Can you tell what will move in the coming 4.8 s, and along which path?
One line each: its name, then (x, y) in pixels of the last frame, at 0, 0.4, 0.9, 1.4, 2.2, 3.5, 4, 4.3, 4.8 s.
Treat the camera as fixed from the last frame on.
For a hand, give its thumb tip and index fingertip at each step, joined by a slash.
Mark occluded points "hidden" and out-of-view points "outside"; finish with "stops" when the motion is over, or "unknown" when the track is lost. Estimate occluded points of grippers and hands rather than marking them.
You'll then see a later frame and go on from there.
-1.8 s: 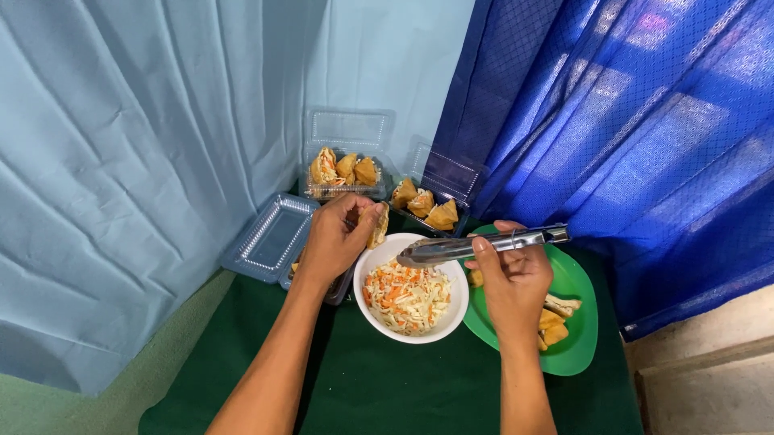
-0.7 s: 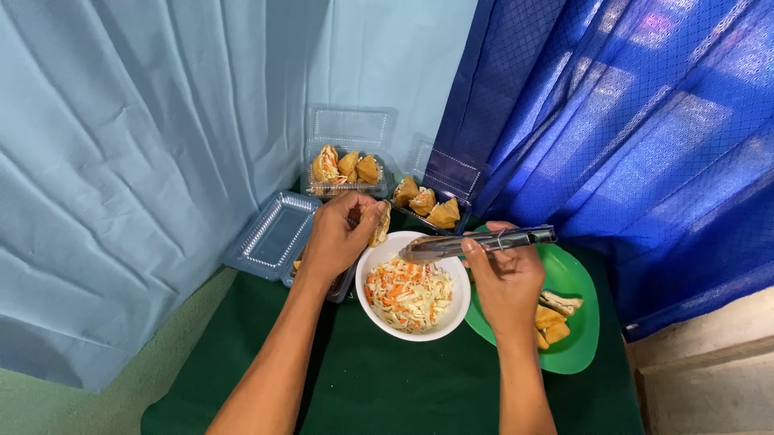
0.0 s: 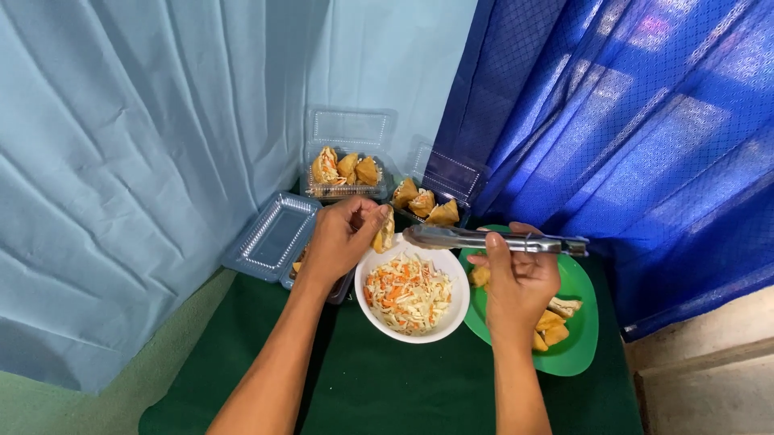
metal tongs: (493, 242) (479, 245) (499, 242) (469, 246) (514, 250) (482, 244) (453, 252) (443, 255) (442, 255)
left hand: (384, 213)/(379, 221) (388, 216)/(385, 222) (373, 207)/(376, 217) (371, 203)/(373, 217) (370, 203)/(372, 217) (384, 219)/(385, 223) (370, 206)/(374, 216) stops
right hand: (493, 239)/(511, 228) (473, 243)/(496, 232) (496, 241)/(519, 230) (454, 243)/(478, 229) (507, 239)/(531, 231) (485, 240)/(508, 229) (448, 249)/(469, 230) (434, 255)/(452, 234) (436, 256)/(453, 235)

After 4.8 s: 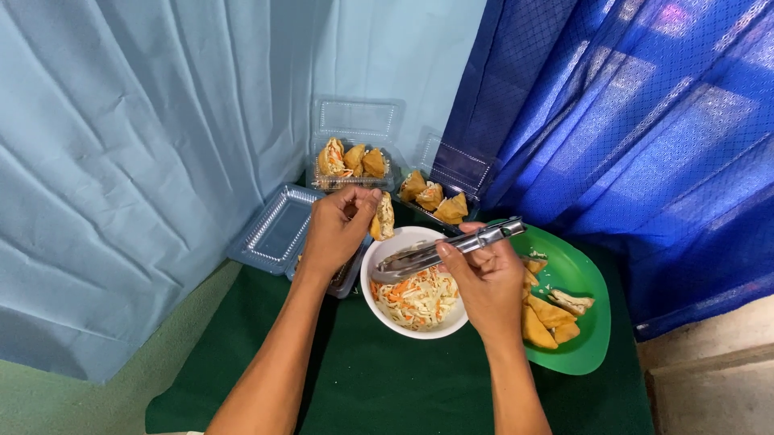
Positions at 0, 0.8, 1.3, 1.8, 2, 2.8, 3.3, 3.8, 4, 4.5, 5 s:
metal tongs: (449, 248) (489, 230) (470, 242) (481, 241) (511, 236) (501, 233) (475, 242) (474, 242) (518, 236) (521, 235) (475, 240)
fried tofu pocket: (383, 217) (392, 229) (370, 204) (377, 212) (392, 223) (397, 223) (377, 204) (384, 202) (392, 206) (412, 218) (384, 195)
left hand: (375, 195)/(377, 209) (386, 210)/(390, 215) (355, 184)/(364, 202) (366, 193)/(371, 203) (378, 207)/(387, 211) (400, 213)/(403, 203) (397, 217)/(381, 179) (398, 222)/(384, 177) (407, 229)/(384, 175) (426, 246)/(410, 196) (405, 215)/(380, 176)
right hand: (442, 249)/(460, 227) (501, 229)/(521, 221) (463, 239)/(483, 221) (486, 233)/(503, 219) (522, 231)/(542, 223) (511, 232)/(536, 223) (469, 238)/(494, 220) (474, 237)/(495, 221) (531, 231)/(552, 224) (529, 229)/(557, 223) (468, 237)/(494, 220)

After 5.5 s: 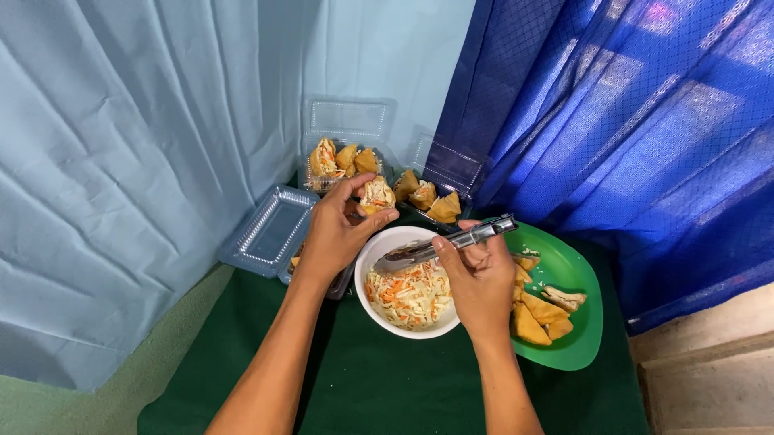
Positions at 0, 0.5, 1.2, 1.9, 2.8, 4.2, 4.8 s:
metal tongs: (446, 244) (509, 235) (515, 231) (444, 246) (468, 239) (507, 234) (505, 233)
fried tofu pocket: (376, 197) (385, 204) (401, 218) (378, 199) (379, 200) (405, 228) (377, 202)
left hand: (398, 215)/(373, 176) (403, 226)/(384, 183) (411, 244)/(403, 198) (398, 217)/(375, 179) (396, 221)/(376, 182) (413, 253)/(405, 211) (392, 225)/(376, 186)
right hand: (437, 243)/(461, 223) (520, 228)/(539, 220) (523, 226)/(550, 220) (438, 244)/(460, 224) (470, 233)/(492, 219) (507, 229)/(537, 222) (509, 230)/(535, 223)

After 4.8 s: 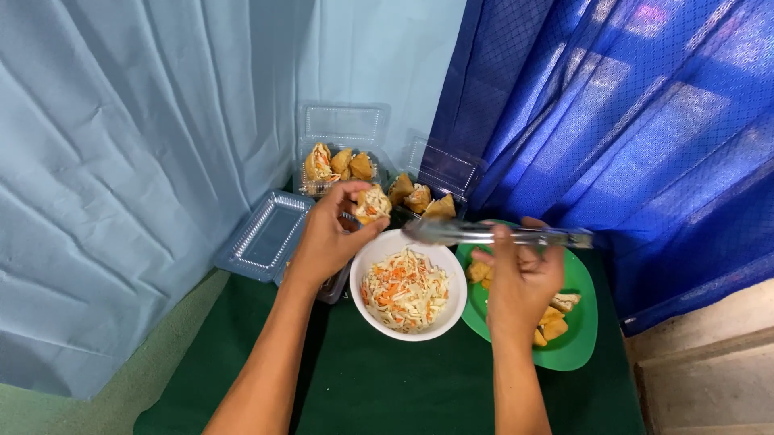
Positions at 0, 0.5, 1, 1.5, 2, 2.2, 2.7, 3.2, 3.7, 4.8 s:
metal tongs: (497, 234) (435, 247) (461, 242) (440, 246) (497, 235) (498, 234) (496, 235) (501, 234) (445, 249) (508, 233)
fried tofu pocket: (371, 205) (374, 206) (375, 209) (375, 209) (386, 219) (397, 230) (395, 226) (380, 210) (377, 209) (403, 230)
left hand: (386, 228)/(370, 190) (387, 226)/(370, 192) (389, 230)/(373, 193) (389, 230)/(373, 193) (395, 241)/(386, 202) (405, 254)/(400, 213) (406, 249)/(400, 210) (391, 231)/(379, 194) (391, 230)/(377, 193) (409, 257)/(404, 214)
right hand: (501, 231)/(526, 225) (425, 249)/(449, 229) (459, 238)/(481, 222) (429, 248)/(452, 226) (510, 230)/(531, 225) (514, 232)/(535, 227) (502, 231)/(530, 226) (505, 228)/(532, 221) (434, 250)/(459, 228) (524, 228)/(546, 225)

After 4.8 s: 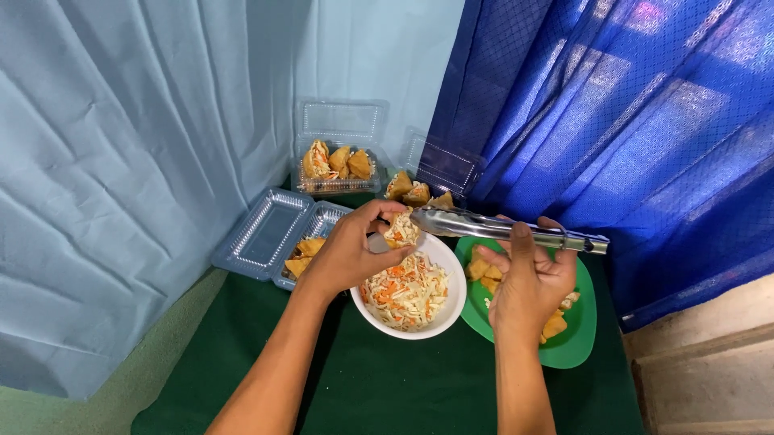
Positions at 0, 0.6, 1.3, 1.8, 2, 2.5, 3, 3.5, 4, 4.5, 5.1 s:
metal tongs: (508, 232) (503, 235) (501, 235) (447, 247) (447, 246) (500, 236) (502, 234) (448, 247) (481, 240) (496, 236) (502, 236)
fried tofu pocket: (402, 230) (398, 228) (380, 211) (377, 208) (377, 208) (385, 219) (393, 224) (377, 210) (377, 215) (397, 227) (398, 226)
left hand: (408, 256)/(403, 213) (407, 254)/(402, 213) (390, 233)/(380, 194) (388, 230)/(374, 191) (389, 231)/(375, 192) (394, 242)/(387, 200) (404, 246)/(398, 207) (389, 229)/(377, 193) (387, 234)/(377, 199) (405, 251)/(402, 211) (407, 252)/(402, 212)
right hand: (524, 227)/(545, 224) (514, 232)/(538, 229) (508, 230)/(533, 227) (435, 247)/(462, 229) (435, 247)/(461, 228) (512, 227)/(534, 222) (513, 231)/(537, 227) (434, 248)/(460, 228) (482, 234)/(507, 221) (507, 232)/(534, 229) (511, 232)/(538, 229)

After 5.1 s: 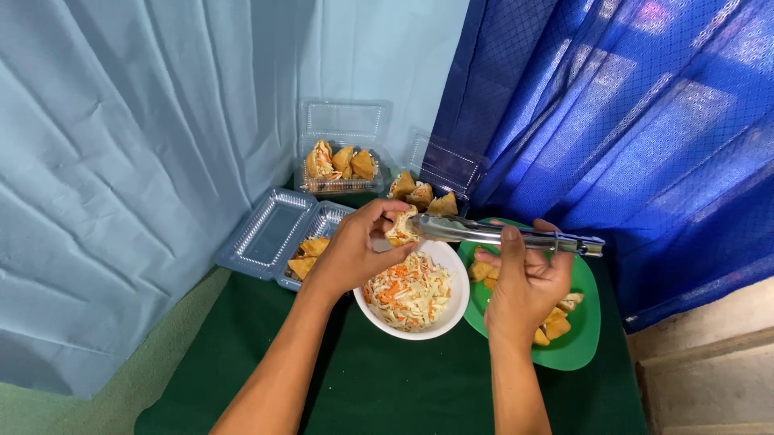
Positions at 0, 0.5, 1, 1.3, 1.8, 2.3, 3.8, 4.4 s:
metal tongs: (505, 236) (501, 237) (505, 236) (508, 237) (507, 235) (434, 258) (448, 248) (504, 237)
fried tofu pocket: (402, 226) (406, 227) (410, 227) (406, 229) (386, 209) (384, 208) (379, 205) (400, 231)
left hand: (410, 251)/(405, 212) (414, 256)/(407, 208) (393, 234)/(398, 220) (388, 248)/(387, 231) (369, 229)/(364, 214) (369, 224)/(362, 211) (364, 221)/(359, 210) (386, 241)/(380, 227)
right hand: (515, 232)/(542, 229) (504, 232)/(534, 226) (513, 232)/(541, 228) (523, 233)/(548, 229) (518, 229)/(542, 225) (417, 268)/(441, 230) (438, 250)/(461, 226) (515, 234)/(541, 228)

